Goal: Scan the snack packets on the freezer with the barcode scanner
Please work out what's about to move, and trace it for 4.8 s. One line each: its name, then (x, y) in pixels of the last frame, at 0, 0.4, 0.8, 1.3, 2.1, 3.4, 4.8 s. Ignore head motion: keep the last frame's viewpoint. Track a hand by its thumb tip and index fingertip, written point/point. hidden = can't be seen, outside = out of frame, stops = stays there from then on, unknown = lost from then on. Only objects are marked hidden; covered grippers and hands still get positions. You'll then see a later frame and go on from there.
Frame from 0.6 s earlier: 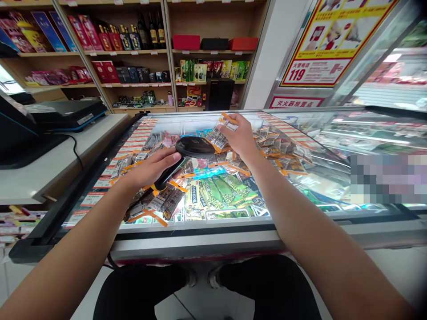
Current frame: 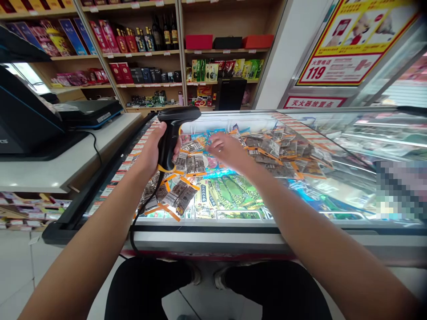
black handheld barcode scanner: (172, 129) (179, 133) (190, 148) (184, 142) (170, 130) (167, 131) (188, 147)
clear snack packet with orange edges: (194, 164) (200, 160) (228, 133) (251, 126) hidden hidden hidden
clear snack packet with orange edges: (181, 196) (181, 196) (181, 196) (181, 196) (183, 184) hidden hidden
left hand: (166, 119)/(184, 134) (175, 126)/(188, 142) (189, 143)/(186, 162) (184, 135)/(186, 154) (161, 114)/(182, 135) (162, 114)/(176, 134) (188, 143)/(182, 162)
right hand: (208, 147)/(210, 136) (200, 155)/(203, 143) (232, 125)/(235, 118) (260, 113)/(260, 106) (188, 184)/(185, 171) (270, 129)/(273, 125) (233, 120)/(235, 113)

